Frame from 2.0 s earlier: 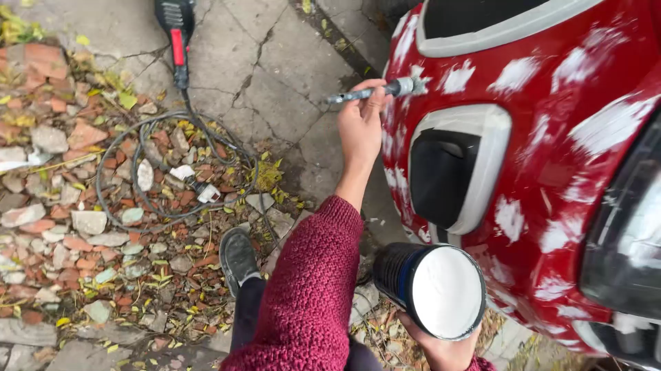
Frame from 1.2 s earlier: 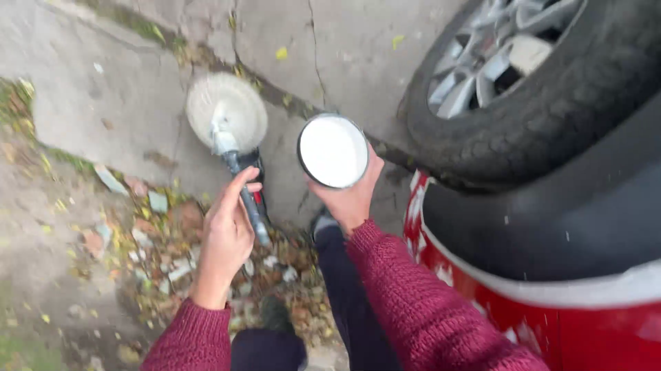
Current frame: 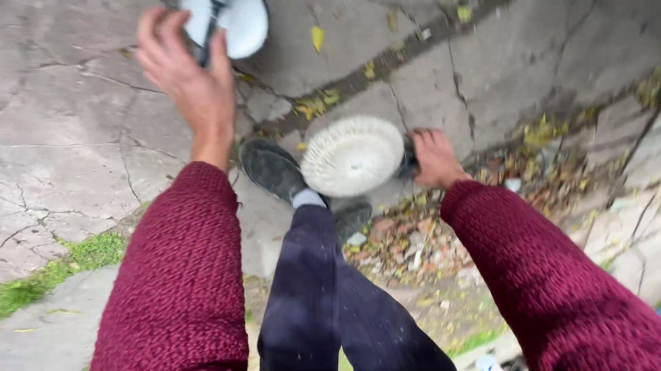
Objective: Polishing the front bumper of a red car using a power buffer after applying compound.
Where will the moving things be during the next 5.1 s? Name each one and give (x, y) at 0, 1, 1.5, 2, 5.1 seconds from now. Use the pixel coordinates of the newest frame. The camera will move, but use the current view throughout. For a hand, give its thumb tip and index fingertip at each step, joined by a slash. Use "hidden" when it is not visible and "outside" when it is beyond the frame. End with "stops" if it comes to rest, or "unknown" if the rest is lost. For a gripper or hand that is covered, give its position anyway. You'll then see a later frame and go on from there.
small paintbrush with grey handle: (213, 23) (207, 2) stops
corded power buffer with wool pad: (374, 158) (257, 288) hidden outside outside
left hand: (218, 37)/(185, 15) outside/(247, 365) unknown
right hand: (415, 172)/(411, 132) outside unknown

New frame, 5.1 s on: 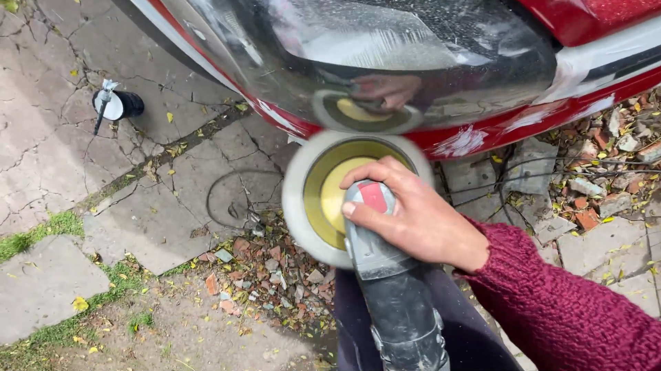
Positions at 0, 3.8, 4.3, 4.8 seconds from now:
corded power buffer with wool pad: (374, 235) (284, 214) (438, 241) (579, 251)
right hand: (347, 213)/(347, 188) (242, 215)/(243, 177) (412, 233)/(404, 199) (584, 232)/(587, 208)

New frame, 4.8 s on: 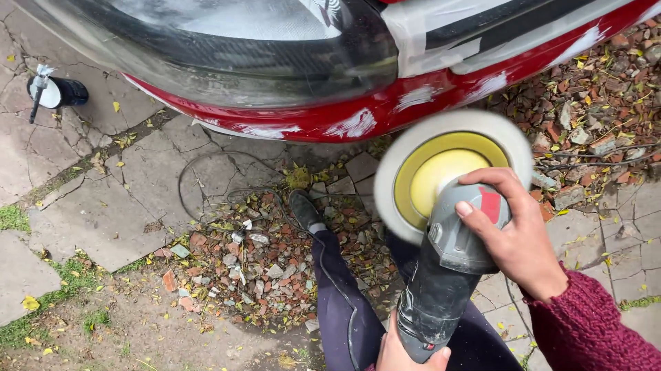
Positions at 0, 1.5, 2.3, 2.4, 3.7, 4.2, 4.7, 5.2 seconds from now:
corded power buffer with wool pad: (456, 229) (410, 209) (285, 225) (325, 222) (337, 210) (173, 207) (397, 210) (238, 214)
right hand: (459, 209)/(466, 184) (386, 188)/(390, 165) (230, 222)/(240, 190) (281, 212)/(291, 185) (313, 169)/(317, 151) (115, 178)/(136, 155) (374, 172)/(376, 153) (184, 209)/(192, 177)

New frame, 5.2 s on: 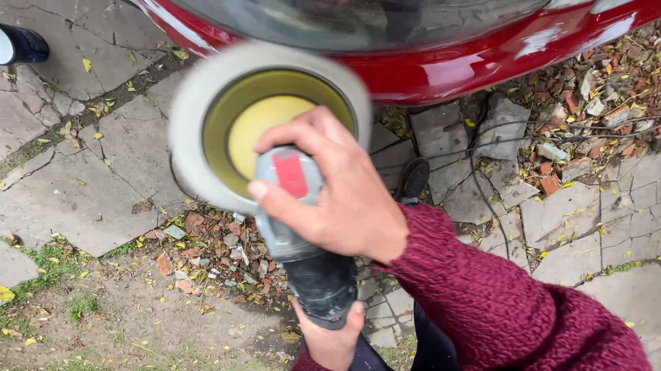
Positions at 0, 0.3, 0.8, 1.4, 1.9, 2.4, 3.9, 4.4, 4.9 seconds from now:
corded power buffer with wool pad: (291, 196) (292, 201) (418, 200) (278, 206) (412, 202) (213, 184) (284, 190) (428, 189) (278, 194)
left hand: (358, 307)/(311, 278) (362, 316)/(311, 280) (421, 309)/(372, 266) (341, 310)/(298, 278) (406, 300)/(360, 258) (305, 280)/(261, 251) (335, 281)/(291, 249) (395, 270)/(363, 227) (311, 262)/(276, 238)
right hand: (260, 194)/(265, 148) (259, 200)/(267, 158) (417, 190)/(423, 156) (244, 212)/(251, 174) (420, 194)/(424, 163) (183, 210)/(190, 166) (300, 222)/(302, 177) (448, 197)/(456, 166) (289, 223)/(290, 184)

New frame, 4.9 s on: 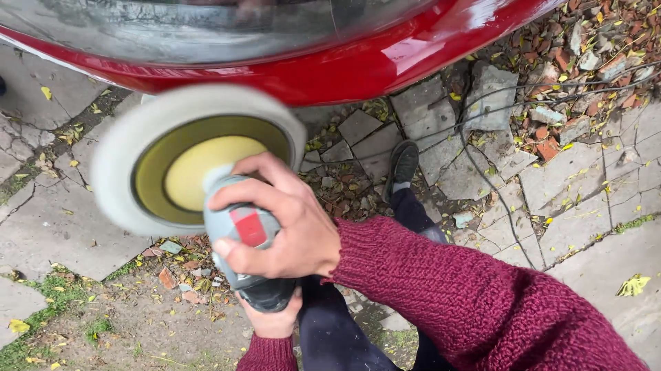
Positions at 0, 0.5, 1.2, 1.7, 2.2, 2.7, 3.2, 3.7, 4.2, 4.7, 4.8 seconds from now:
corded power buffer with wool pad: (233, 211) (375, 199) (302, 206) (520, 123) (337, 203) (398, 185) (580, 104) (296, 211) (383, 191) (334, 201) (405, 185)
left hand: (288, 274)/(253, 249) (389, 309)/(335, 270) (356, 314)/(300, 287) (498, 245)/(435, 209) (421, 297)/(356, 284) (465, 294)/(399, 268) (599, 248)/(512, 214) (421, 284)/(361, 272) (443, 290)/(382, 269) (440, 281)/(379, 274) (490, 276)/(421, 259)
right hand: (226, 253)/(223, 209) (385, 198)/(383, 159) (313, 220)/(311, 173) (590, 104)/(569, 73) (360, 218)/(344, 171) (424, 189)/(413, 146) (637, 58)/(615, 35) (283, 242)/(263, 194) (391, 199)/(385, 159) (351, 222)/(335, 178) (432, 195)/(414, 153)

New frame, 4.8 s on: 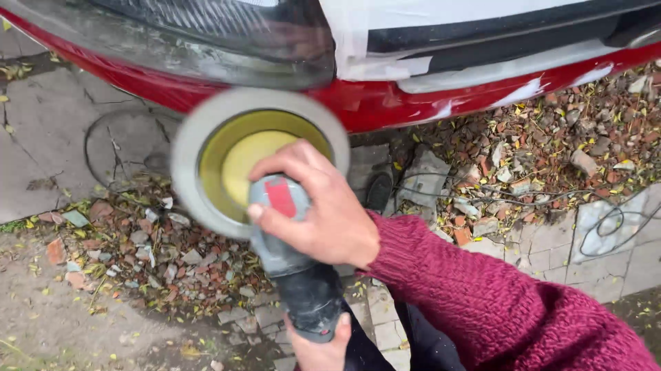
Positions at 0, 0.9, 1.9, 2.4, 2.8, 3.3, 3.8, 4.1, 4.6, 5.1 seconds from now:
corded power buffer with wool pad: (279, 212) (373, 203) (377, 193) (422, 206) (409, 203) (408, 200) (454, 197) (338, 213) (346, 213) (464, 179)
left hand: (342, 314)/(294, 287) (441, 303)/(381, 278) (448, 299)/(388, 270) (458, 312)/(398, 278) (449, 311)/(392, 278) (457, 304)/(395, 276) (458, 312)/(402, 265) (394, 315)/(341, 290) (388, 302)/(333, 271) (446, 273)/(404, 240)
right hand: (258, 217)/(257, 181) (361, 198)/(357, 167) (363, 201)/(360, 163) (424, 185)/(420, 160) (412, 185)/(407, 158) (406, 188)/(399, 159) (472, 168)/(467, 147) (333, 210)/(332, 179) (352, 217)/(353, 184) (495, 172)/(494, 144)

